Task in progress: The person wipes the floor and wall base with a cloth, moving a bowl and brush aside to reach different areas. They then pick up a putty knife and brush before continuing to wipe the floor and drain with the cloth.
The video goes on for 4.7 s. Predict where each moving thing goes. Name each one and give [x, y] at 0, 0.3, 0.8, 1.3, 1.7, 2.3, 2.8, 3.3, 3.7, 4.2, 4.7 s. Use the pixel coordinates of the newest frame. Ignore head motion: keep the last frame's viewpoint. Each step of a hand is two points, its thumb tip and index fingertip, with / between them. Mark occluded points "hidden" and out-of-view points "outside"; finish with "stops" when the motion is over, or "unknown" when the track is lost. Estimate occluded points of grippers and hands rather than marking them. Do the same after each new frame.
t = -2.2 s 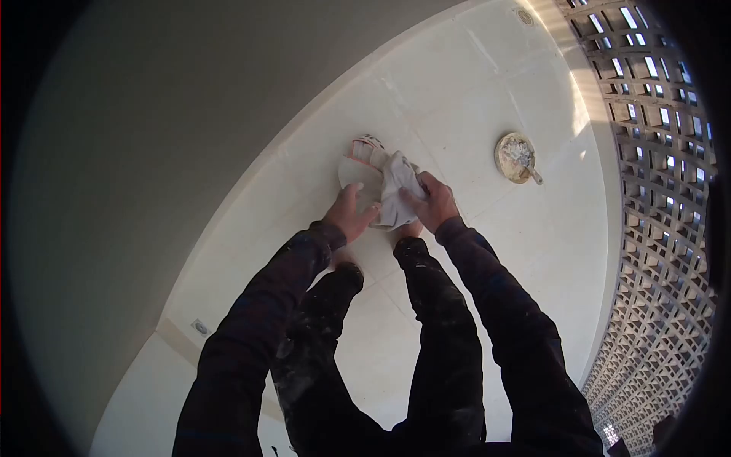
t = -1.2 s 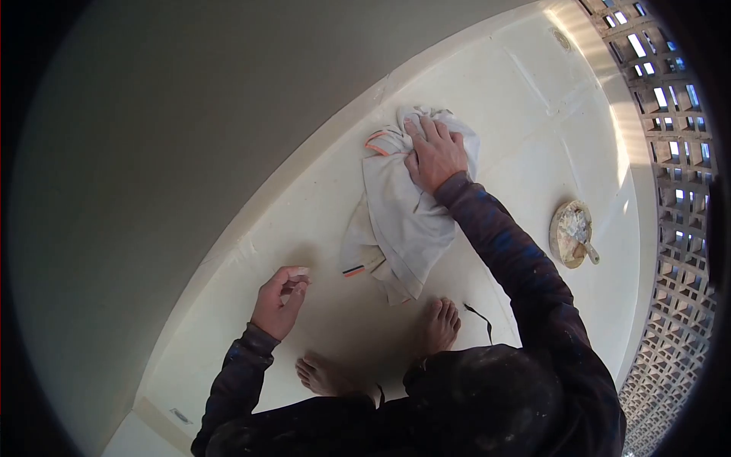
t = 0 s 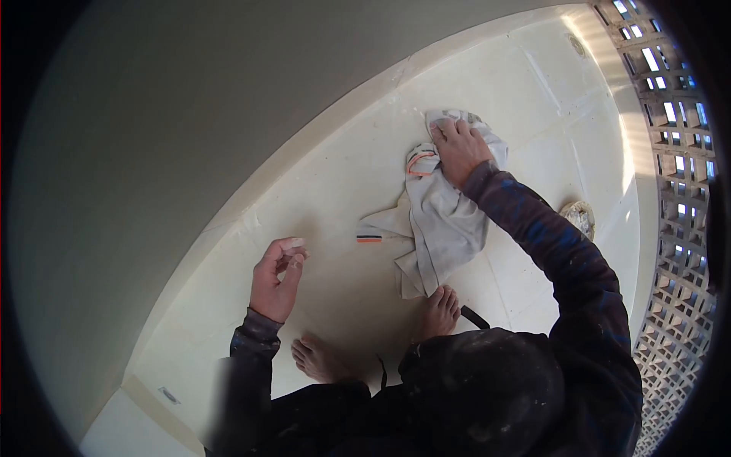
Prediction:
white shirt rag with orange trim: [443, 206] [444, 201] [440, 206] [418, 212] [417, 209] [430, 194] stops
left hand: [300, 254]/[303, 241] [317, 247]/[320, 233] [315, 256]/[316, 241] [298, 271]/[299, 259] [285, 282]/[286, 271] [241, 361]/[236, 350] [251, 373]/[246, 365] [247, 342]/[244, 331] [260, 310]/[258, 298] [257, 325]/[254, 316] [257, 328]/[254, 319]
right hand: [441, 140]/[436, 124] [436, 133]/[432, 118] [430, 140]/[419, 121] [391, 146]/[402, 120] [425, 107]/[434, 95] [345, 341]/[341, 337] [348, 364]/[350, 362] [424, 248]/[419, 243] [496, 185]/[486, 182] [381, 88]/[376, 86] [382, 90]/[381, 86]

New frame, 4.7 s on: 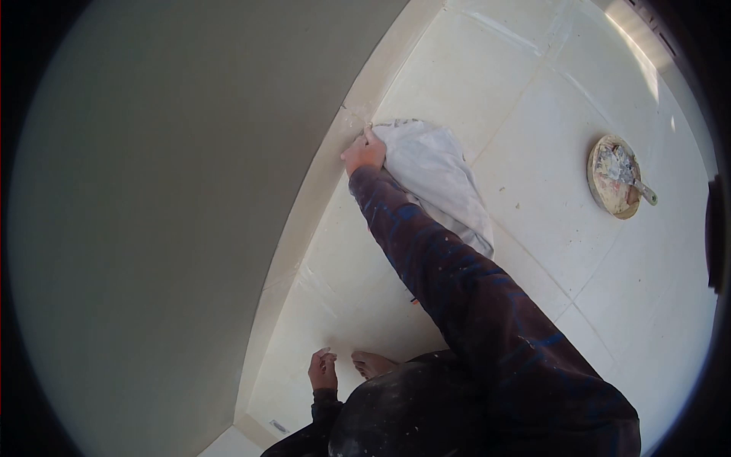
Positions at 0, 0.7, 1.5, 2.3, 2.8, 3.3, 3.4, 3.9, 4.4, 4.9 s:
left hand: [329, 352]/[327, 346] [330, 354]/[328, 348] [334, 350]/[333, 344] [335, 348]/[334, 342] [339, 341]/[339, 334] [337, 338]/[337, 331] [337, 335]/[338, 327] [336, 325]/[336, 318] [340, 328]/[340, 321] [337, 337]/[336, 331]
right hand: [357, 131]/[359, 124] [366, 136]/[370, 117] [357, 143]/[372, 118] [365, 125]/[359, 133] [352, 155]/[355, 156] [530, 204]/[529, 204] [582, 208]/[586, 196] [612, 219]/[623, 184] [607, 212]/[614, 179] [413, 151]/[405, 125]

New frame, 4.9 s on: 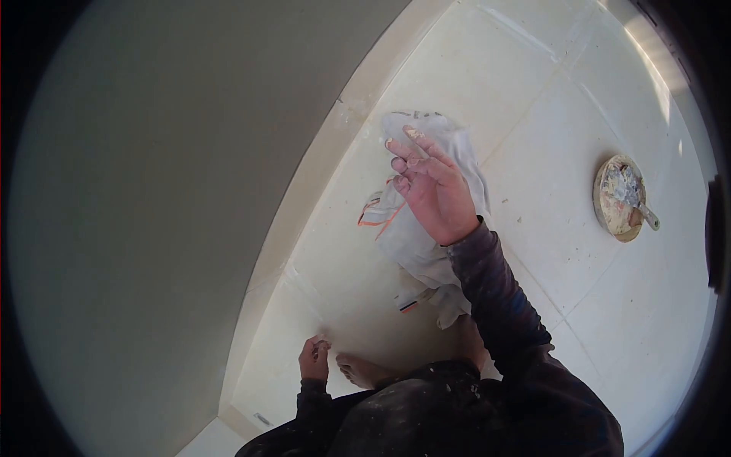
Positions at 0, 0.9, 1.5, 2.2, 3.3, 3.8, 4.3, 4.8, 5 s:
left hand: [323, 341]/[323, 334] [321, 327]/[323, 319] [322, 337]/[323, 331] [325, 356]/[325, 350] stops
right hand: [417, 159]/[411, 128] [607, 234]/[624, 206] [603, 225]/[617, 194] [363, 139]/[374, 122] [370, 140]/[381, 127] [348, 139]/[361, 120] [364, 135]/[380, 119] [354, 151]/[370, 127] [343, 139]/[360, 119]

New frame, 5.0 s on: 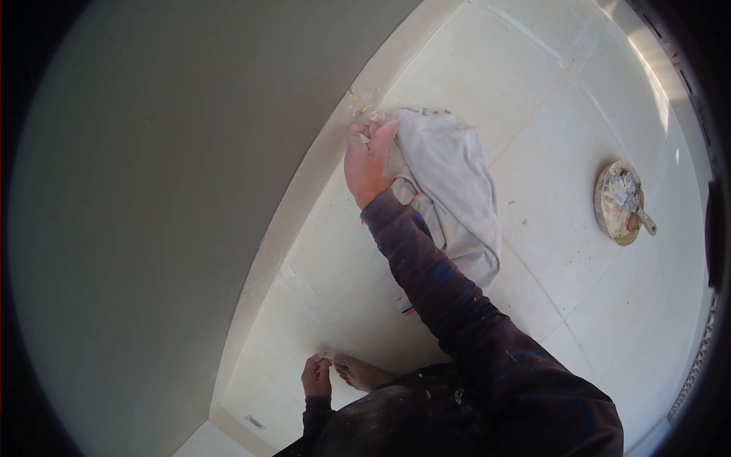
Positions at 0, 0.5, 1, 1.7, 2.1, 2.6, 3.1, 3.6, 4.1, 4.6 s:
left hand: [324, 359]/[323, 352] [324, 352]/[324, 346] [324, 352]/[323, 345] [337, 309]/[336, 298] [331, 325]/[331, 316] [328, 335]/[328, 327] [330, 335]/[330, 326] [334, 326]/[334, 317] [329, 329]/[329, 320] [328, 337]/[327, 329]
right hand: [351, 133]/[369, 113] [368, 138]/[384, 115] [423, 137]/[431, 126] [563, 189]/[562, 176] [372, 141]/[385, 112] [361, 152]/[375, 110] [367, 156]/[380, 119] [608, 244]/[631, 219] [604, 237]/[615, 214] [392, 153]/[401, 126]

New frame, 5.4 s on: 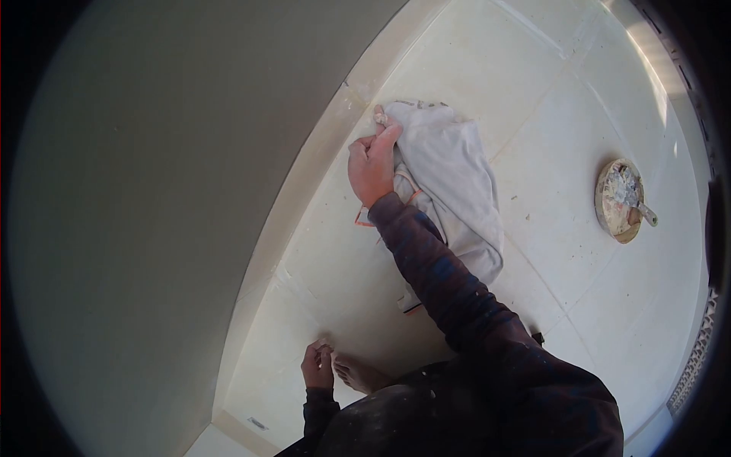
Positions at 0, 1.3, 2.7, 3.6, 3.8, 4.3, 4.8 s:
white shirt rag with orange trim: [443, 194] [385, 226] [362, 194] [372, 217] [380, 236] [409, 176] [386, 196]
left hand: [324, 347]/[324, 339] [333, 325]/[334, 317] [329, 267]/[321, 259] [330, 264]/[320, 256] [327, 266]/[319, 256] [327, 269]/[322, 255] [330, 270]/[328, 255]
right hand: [357, 141]/[374, 117] [355, 145]/[363, 111] [370, 92]/[380, 81] [344, 139]/[353, 120] [387, 158]/[394, 143] [396, 67]/[410, 54] [397, 72]/[414, 54]

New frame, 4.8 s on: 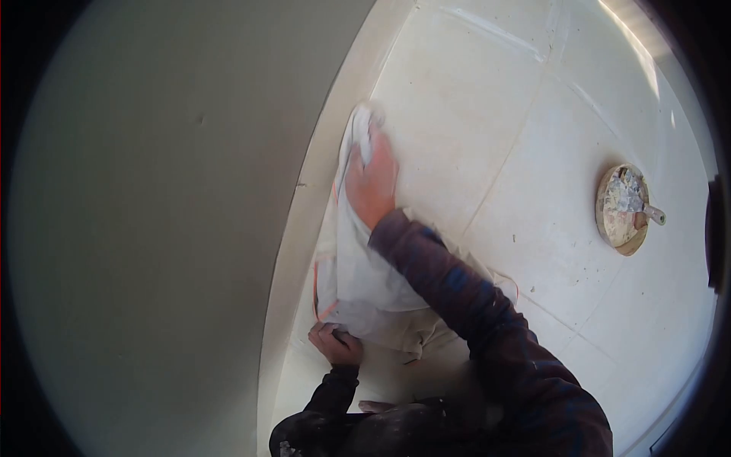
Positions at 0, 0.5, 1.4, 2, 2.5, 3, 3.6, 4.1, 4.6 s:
white shirt rag with orange trim: [377, 260] [379, 197] [405, 145] [405, 153] [405, 149] [414, 122] [417, 121] [428, 110] [423, 102]
left hand: [339, 331]/[335, 320] [340, 331]/[336, 320] [343, 334]/[338, 320] [342, 334]/[338, 320] [342, 333]/[339, 321] [342, 332]/[339, 320] [346, 321]/[349, 308] [397, 227]/[403, 194] [397, 228]/[402, 195]
right hand: [358, 139]/[372, 111] [381, 78]/[396, 54] [404, 21]/[414, 8] [400, 34]/[406, 16] [388, 24]/outside outside outside outside outside

